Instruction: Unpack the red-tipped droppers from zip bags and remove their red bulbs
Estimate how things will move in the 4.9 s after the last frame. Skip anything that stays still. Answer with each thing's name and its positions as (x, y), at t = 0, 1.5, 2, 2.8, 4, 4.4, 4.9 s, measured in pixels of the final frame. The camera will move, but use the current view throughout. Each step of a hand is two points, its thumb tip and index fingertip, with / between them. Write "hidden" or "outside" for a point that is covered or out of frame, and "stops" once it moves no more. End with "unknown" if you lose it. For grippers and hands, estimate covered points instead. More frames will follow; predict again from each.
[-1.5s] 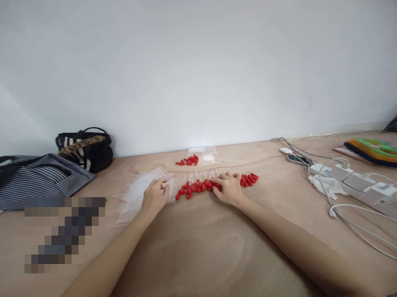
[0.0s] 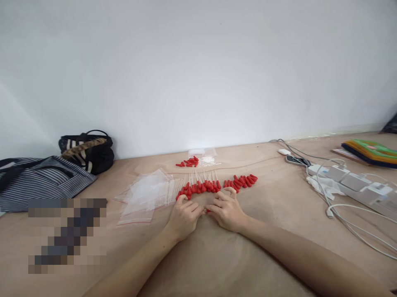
red rubber bulb: (209, 211) (237, 176) hidden hidden hidden hidden hidden
clear dropper tube: (203, 211) (155, 191) (155, 195) hidden hidden hidden hidden
red rubber bulb: hidden hidden hidden (213, 193) (211, 211) (227, 184) (229, 180)
clear dropper tube: hidden hidden hidden (202, 188) (204, 211) (172, 184) (175, 184)
left hand: (202, 209)/(202, 213) (155, 187)/(155, 186) (158, 187)/(155, 187) (192, 204)/(194, 194) (199, 209)/(198, 215) (172, 186)/(173, 191) (175, 185)/(175, 187)
right hand: (208, 208)/(209, 210) (234, 176)/(235, 179) (224, 178)/(226, 181) (217, 197)/(212, 194) (213, 209)/(214, 212) (228, 183)/(228, 185) (225, 180)/(229, 184)

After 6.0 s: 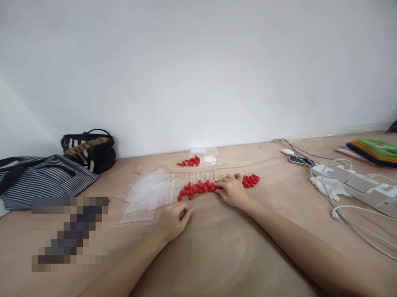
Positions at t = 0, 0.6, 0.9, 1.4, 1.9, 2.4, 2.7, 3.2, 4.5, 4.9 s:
red rubber bulb: (219, 187) (211, 210) (212, 206) (212, 211) (228, 184) (232, 183) hidden hidden hidden hidden
clear dropper tube: (212, 179) (201, 208) (203, 205) (205, 212) (172, 181) (175, 184) hidden hidden hidden hidden
red rubber bulb: hidden hidden hidden hidden hidden hidden hidden (217, 189) (210, 206) (208, 210)
clear dropper tube: hidden hidden hidden hidden hidden hidden hidden (211, 179) (200, 207) (201, 211)
left hand: (191, 210)/(185, 217) (198, 206)/(201, 201) (201, 207)/(202, 207) (198, 209)/(197, 214) (171, 184)/(172, 186) (175, 185)/(176, 184) (183, 202)/(184, 200) (184, 208)/(186, 210) (200, 208)/(199, 211) (199, 208)/(197, 214)
right hand: (218, 188)/(215, 188) (219, 209)/(212, 210) (210, 210)/(208, 205) (214, 209)/(213, 212) (228, 186)/(228, 187) (231, 184)/(232, 185) (232, 179)/(236, 181) (212, 191)/(212, 186) (209, 211)/(207, 206) (209, 210)/(210, 211)

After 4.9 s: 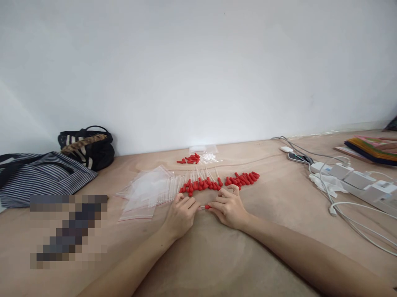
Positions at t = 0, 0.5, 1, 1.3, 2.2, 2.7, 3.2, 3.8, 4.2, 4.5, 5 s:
red rubber bulb: (208, 207) (229, 181) (250, 175) (252, 174) hidden hidden hidden hidden hidden hidden hidden
clear dropper tube: (202, 208) (188, 198) (175, 181) (176, 182) hidden hidden hidden hidden hidden hidden hidden
red rubber bulb: hidden hidden hidden hidden (220, 182) (224, 177) (228, 176) (209, 204) (207, 208) (206, 209) (232, 178)
clear dropper tube: hidden hidden hidden hidden (217, 173) (217, 172) (220, 168) (200, 204) (201, 208) (201, 210) (187, 191)
left hand: (199, 205)/(198, 211) (184, 198)/(185, 202) (173, 183)/(175, 186) (178, 183)/(176, 184) (180, 195)/(180, 195) (185, 193)/(185, 193) (188, 193)/(189, 192) (196, 208)/(199, 205) (198, 207)/(199, 210) (197, 208)/(198, 213) (181, 197)/(186, 196)
right hand: (210, 207)/(210, 208) (232, 184)/(231, 184) (246, 175)/(249, 178) (246, 173)/(248, 176) (222, 181)/(223, 186) (229, 176)/(229, 180) (233, 179)/(231, 181) (219, 207)/(216, 209) (208, 209)/(207, 208) (210, 211)/(208, 212) (234, 178)/(233, 178)

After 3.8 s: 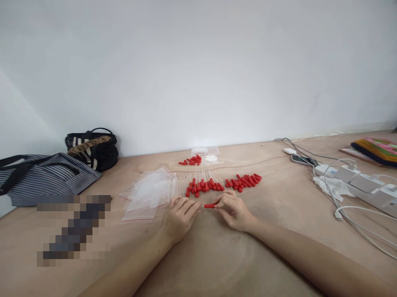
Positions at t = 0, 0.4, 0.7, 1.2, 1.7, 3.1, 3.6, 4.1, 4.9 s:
red rubber bulb: (210, 205) (208, 210) (208, 211) (234, 180) (242, 178) hidden hidden hidden hidden
clear dropper tube: (201, 205) (202, 210) (202, 212) (188, 192) (175, 181) hidden hidden hidden hidden
red rubber bulb: hidden hidden hidden hidden hidden (214, 193) (212, 207) (211, 210) (242, 177)
clear dropper tube: hidden hidden hidden hidden hidden (201, 188) (204, 207) (204, 210) (175, 181)
left hand: (197, 209)/(200, 206) (199, 209)/(200, 212) (199, 210)/(199, 214) (183, 198)/(188, 198) (175, 185)/(176, 183) (192, 206)/(194, 194) (199, 208)/(204, 206) (198, 209)/(199, 213) (174, 184)/(174, 184)
right hand: (220, 208)/(217, 211) (209, 210)/(208, 210) (211, 213)/(209, 214) (235, 180)/(235, 180) (241, 177)/(244, 177) (218, 196)/(215, 193) (211, 210)/(208, 205) (213, 212)/(214, 213) (241, 177)/(241, 179)

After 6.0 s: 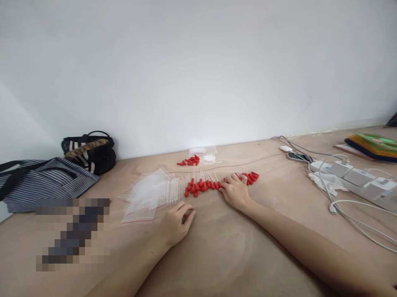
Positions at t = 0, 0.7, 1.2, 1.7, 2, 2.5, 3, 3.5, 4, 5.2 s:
red rubber bulb: (222, 186) (212, 210) (210, 212) (238, 176) (253, 173) (253, 173) hidden hidden hidden hidden
clear dropper tube: (215, 177) (202, 211) (204, 212) (182, 190) (180, 180) (180, 182) hidden hidden hidden hidden
red rubber bulb: hidden hidden hidden hidden hidden (216, 186) (216, 186) (218, 187) (211, 206) (256, 174)
clear dropper tube: hidden hidden hidden hidden hidden (209, 176) (209, 176) (210, 178) (202, 205) (178, 181)
left hand: (193, 212)/(194, 213) (199, 211)/(201, 213) (199, 211)/(199, 216) (181, 191)/(184, 193) (180, 181)/(181, 183) (181, 182)/(182, 181) (192, 213)/(195, 214) (192, 209)/(195, 205) (200, 208)/(204, 207) (178, 183)/(180, 181)
right hand: (222, 186)/(223, 189) (213, 213)/(209, 204) (213, 212)/(212, 214) (237, 178)/(236, 178) (249, 173)/(249, 174) (249, 173)/(250, 177) (225, 184)/(226, 183) (221, 191)/(219, 192) (211, 211)/(208, 203) (252, 173)/(253, 178)

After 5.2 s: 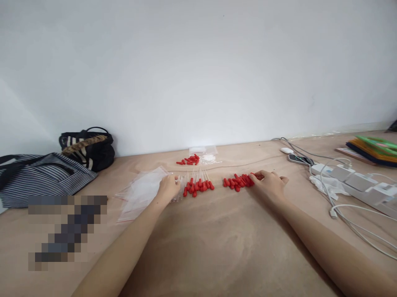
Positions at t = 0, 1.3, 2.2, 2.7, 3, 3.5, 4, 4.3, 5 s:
red rubber bulb: (212, 186) (214, 181) (206, 213) (248, 174) (255, 172) (257, 173) (271, 196) (271, 196) (280, 213)
clear dropper tube: (207, 176) (207, 172) (200, 213) (171, 190) (161, 187) (164, 188) hidden hidden hidden
clear dropper with red bulb: hidden hidden hidden (206, 181) (206, 181) (206, 181) (206, 181) (206, 182) (214, 178)
left hand: (177, 182)/(178, 180) (187, 207)/(189, 202) (196, 211)/(194, 216) (171, 191)/(174, 190) (162, 185)/(162, 186) (164, 184)/(162, 184) (181, 204)/(182, 201) (187, 209)/(188, 212) (188, 210)/(189, 213)
right hand: (252, 175)/(253, 179) (216, 187)/(216, 188) (208, 214)/(207, 214) (245, 175)/(246, 175) (251, 171)/(254, 175) (254, 169)/(254, 175) (225, 186)/(224, 184) (209, 189)/(206, 183) (283, 217)/(279, 210)

